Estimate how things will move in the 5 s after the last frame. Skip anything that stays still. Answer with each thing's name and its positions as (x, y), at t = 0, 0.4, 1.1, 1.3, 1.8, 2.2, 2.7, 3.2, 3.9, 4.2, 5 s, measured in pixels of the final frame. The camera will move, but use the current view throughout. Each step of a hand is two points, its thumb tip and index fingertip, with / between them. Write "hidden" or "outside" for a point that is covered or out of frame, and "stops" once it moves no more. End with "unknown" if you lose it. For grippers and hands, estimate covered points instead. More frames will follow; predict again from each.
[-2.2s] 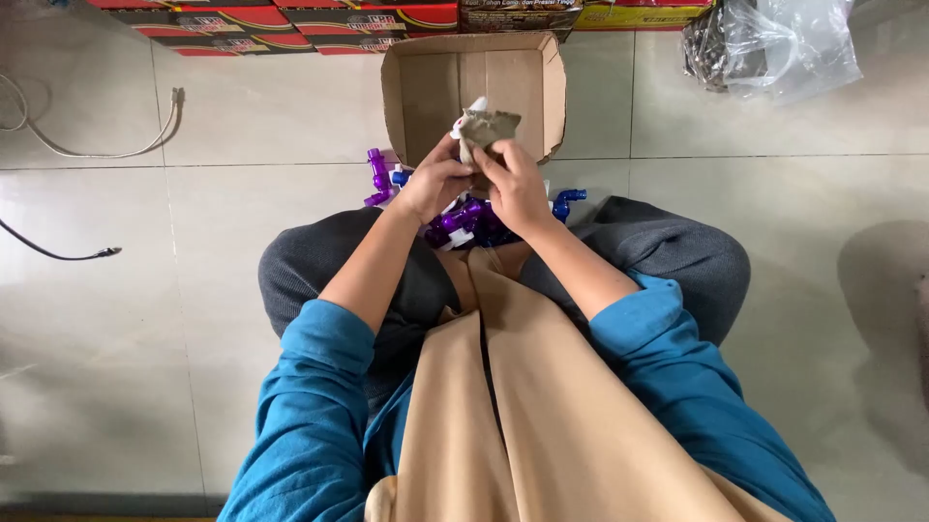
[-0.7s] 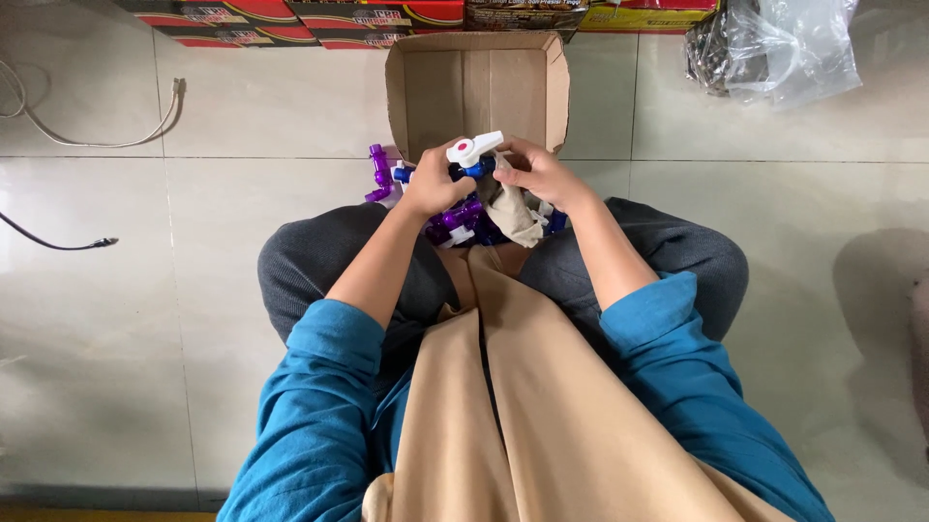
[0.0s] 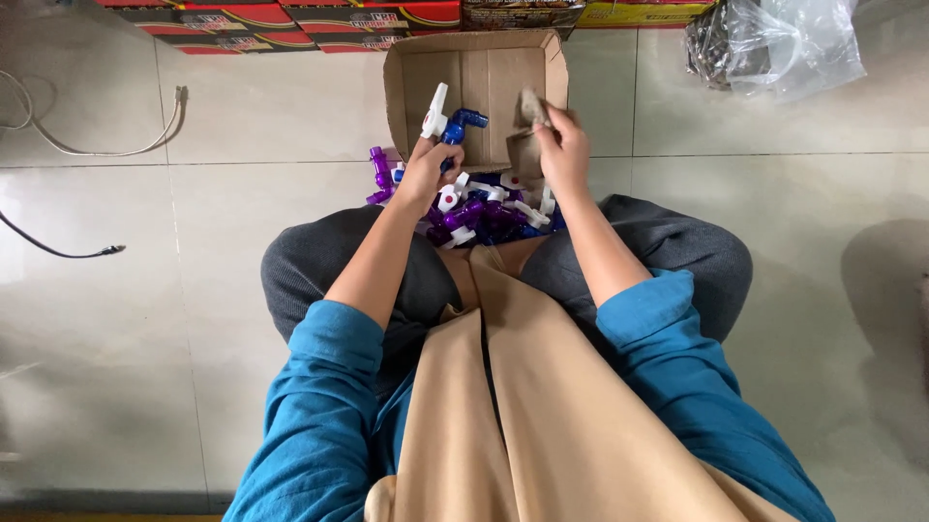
beige cloth: (528, 138) (472, 124) (532, 148) (526, 147) (535, 145) (520, 164) (524, 163) (520, 159) (521, 160) (533, 153) (562, 154)
blue plastic tap with white handle: (453, 130) (468, 176) (500, 167) (493, 145) (465, 135) (487, 143) (424, 102) (434, 84) (429, 71) (426, 75) (423, 80)
left hand: (458, 148)/(464, 140) (473, 177)/(486, 161) (495, 179)/(502, 146) (469, 154)/(488, 128) (455, 155)/(459, 125) (498, 157)/(490, 194) (431, 106)/(436, 116) (449, 116)/(414, 104) (436, 112)/(446, 84) (427, 122)/(446, 81) (406, 181)/(398, 161)
right hand: (536, 122)/(541, 97) (493, 155)/(464, 140) (538, 122)/(539, 107) (531, 126)/(523, 120) (548, 116)/(538, 106) (525, 119)/(518, 108) (533, 110)/(550, 111) (530, 109)/(543, 106) (531, 117)/(533, 112) (553, 110)/(530, 124) (584, 142)/(571, 132)

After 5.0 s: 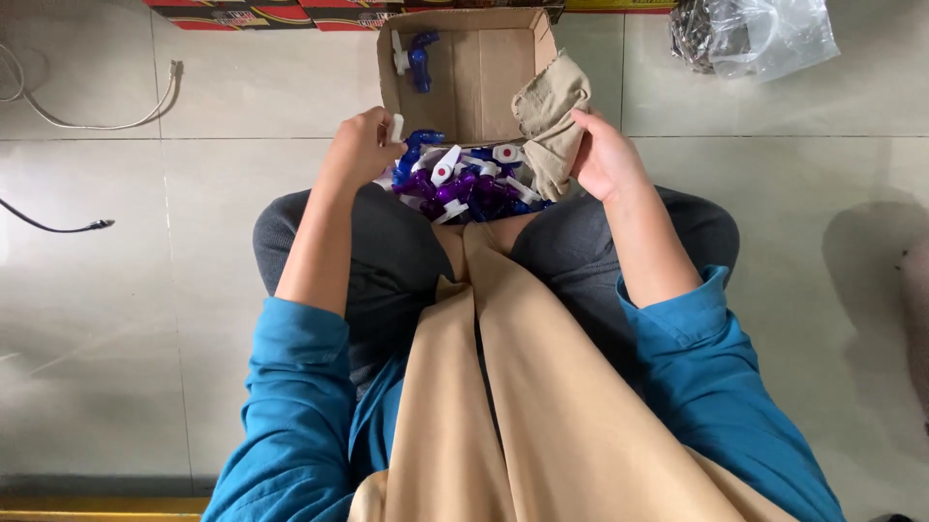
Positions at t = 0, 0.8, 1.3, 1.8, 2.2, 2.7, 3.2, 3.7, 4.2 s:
beige cloth: (550, 123) (479, 107) (526, 134) (514, 146) (498, 142) (514, 172) (467, 111) (494, 102) (518, 166)
blue plastic tap with white handle: (409, 154) (482, 141) (479, 122) (490, 120) (470, 132) (481, 133) (458, 101) (476, 100) (487, 111)
left hand: (398, 151)/(391, 131) (469, 117)/(475, 121) (447, 109)/(460, 98) (482, 127)/(483, 100) (462, 110)/(462, 102) (470, 122)/(463, 109) (442, 116)/(443, 118) (467, 117)/(463, 114) (469, 108)/(472, 81)
right hand: (572, 108)/(559, 102) (491, 120)/(484, 110) (534, 95)/(524, 100) (517, 104)/(525, 101) (493, 122)/(471, 105) (493, 110)/(481, 120) (470, 135)/(457, 98) (485, 121)/(486, 93) (493, 112)/(487, 118)

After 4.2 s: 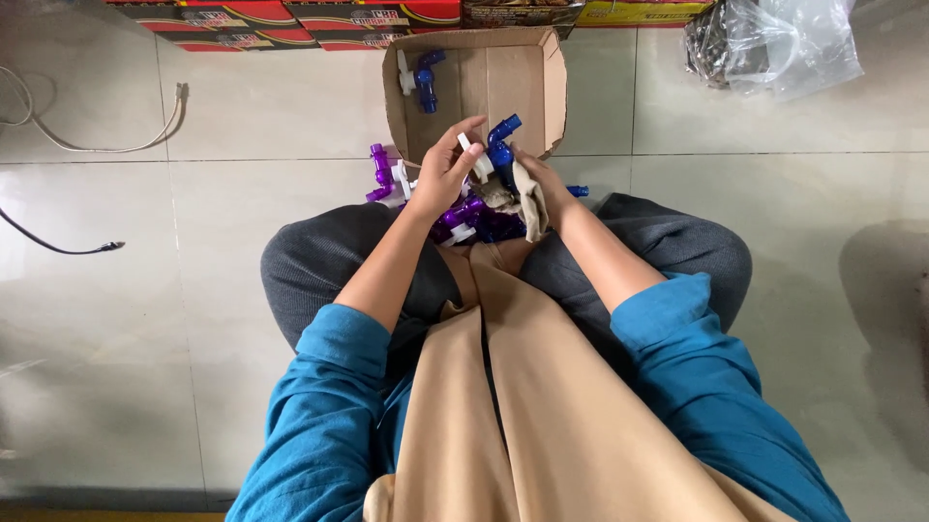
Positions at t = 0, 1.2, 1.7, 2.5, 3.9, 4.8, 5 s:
beige cloth: (528, 200) (528, 194) (525, 181) (501, 169) (517, 183) (535, 175) (545, 177)
blue plastic tap with white handle: (498, 151) (495, 155) (496, 163) (469, 164) (485, 172) (486, 160) (453, 141)
left hand: (479, 142)/(482, 114) (497, 161)/(498, 136) (500, 174)/(500, 153) (456, 134)/(468, 160) (487, 143)/(496, 177) (486, 161)/(480, 152) (436, 131)/(449, 136)
right hand: (504, 149)/(497, 149) (524, 148)/(517, 150) (536, 162)/(522, 140) (494, 150)/(503, 125) (506, 144)/(514, 171) (516, 151)/(517, 138) (537, 124)/(528, 140)

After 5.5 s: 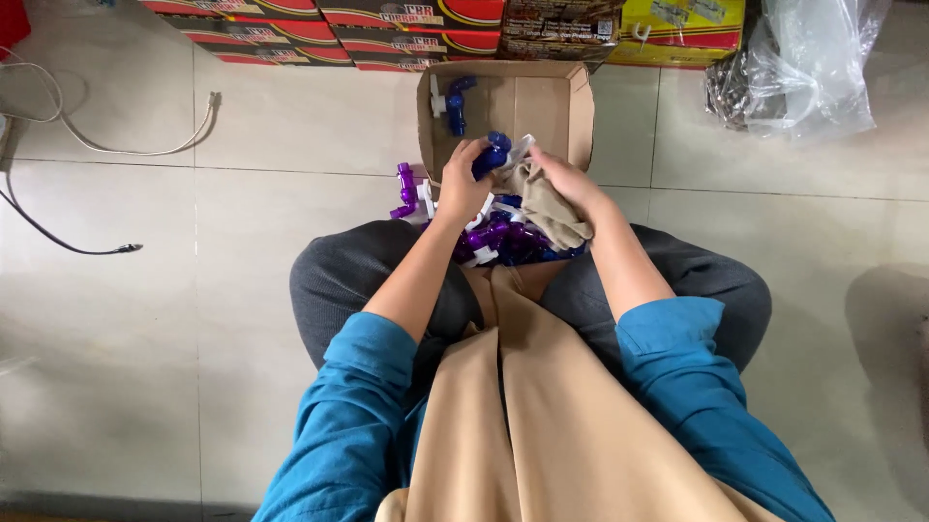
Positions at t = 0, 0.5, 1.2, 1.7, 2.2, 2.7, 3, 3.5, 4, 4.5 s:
beige cloth: (549, 203) (537, 203) (505, 175) (502, 175) (597, 223) (579, 242) (590, 241) (582, 192) (539, 211) (568, 227)
blue plastic tap with white handle: (493, 154) (478, 129) (470, 117) (471, 119) (477, 123) stops
purple plastic tap with white handle: hidden (475, 217) (475, 217) (475, 217) (474, 212) (474, 208) (478, 207) (505, 204) (508, 216) (541, 220)
left hand: (491, 174)/(496, 143) (477, 144)/(500, 126) (448, 145)/(433, 113) (446, 167)/(434, 124) (492, 203)/(486, 191) (477, 215)/(466, 202) (479, 212)/(474, 193) (477, 190)/(489, 182) (485, 190)/(495, 193) (529, 209)/(534, 198)
right hand: (509, 145)/(511, 154) (516, 149)/(516, 146) (489, 140)/(487, 133) (484, 140)/(495, 133) (570, 179)/(570, 159) (573, 217)/(597, 186) (583, 206)/(592, 199) (599, 166)/(600, 169) (534, 206)/(536, 185) (564, 179)/(553, 193)

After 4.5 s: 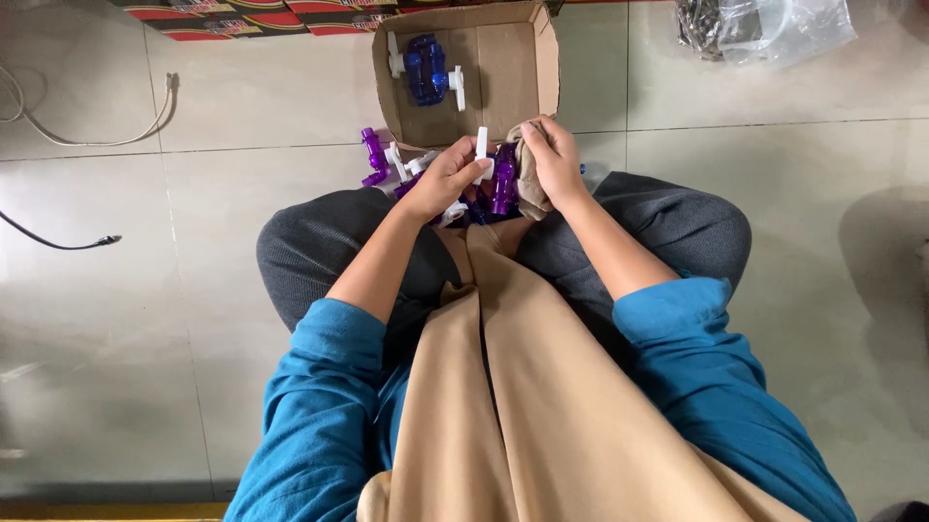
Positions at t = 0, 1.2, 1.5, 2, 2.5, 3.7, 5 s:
beige cloth: (530, 174) (526, 200) (512, 160) (532, 144) (501, 165) (557, 137) (522, 213)
purple plastic tap with white handle: (502, 170) (500, 162) (494, 150) (472, 159) (485, 191) (490, 150) (449, 121)
left hand: (489, 160)/(495, 149) (497, 181)/(490, 156) (483, 156)/(468, 114) (463, 173)/(477, 157) (471, 189)/(485, 182) (501, 165)/(492, 143) (448, 125)/(454, 115)
right hand: (519, 123)/(512, 139) (495, 197)/(486, 182) (479, 173)/(505, 144) (519, 118)/(518, 105) (474, 171)/(480, 124) (560, 99)/(563, 93) (472, 147)/(488, 176)

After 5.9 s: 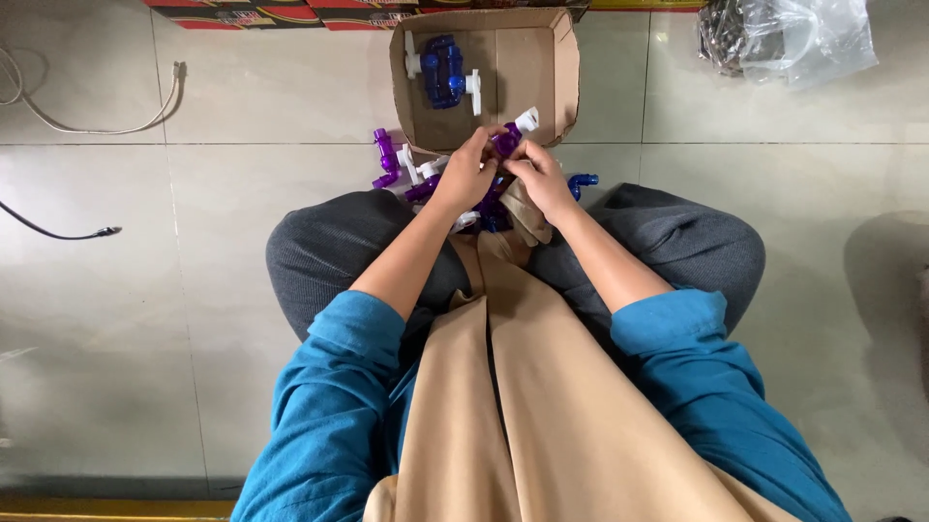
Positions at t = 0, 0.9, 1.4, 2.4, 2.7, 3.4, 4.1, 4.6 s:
beige cloth: (525, 210) (508, 124) (503, 131) (531, 138) (587, 193) (557, 185) (545, 166) (543, 169)
purple plastic tap with white handle: (507, 139) (506, 56) (491, 57) stops
purple plastic tap with white handle: hidden hidden hidden hidden hidden (478, 189) (494, 177) (480, 161)
left hand: (492, 162)/(504, 129) (477, 150)/(471, 125) (485, 148)/(483, 126) (480, 151)/(481, 143) (491, 227)/(479, 181) (501, 190)/(496, 155) (505, 162)/(510, 142) (483, 138)/(486, 129)
right hand: (508, 155)/(510, 161) (503, 70)/(508, 77) (491, 83)/(503, 80) (512, 84)/(522, 80) (545, 152)/(543, 134) (556, 147)/(543, 152) (563, 109)/(562, 114) (526, 190)/(515, 130)

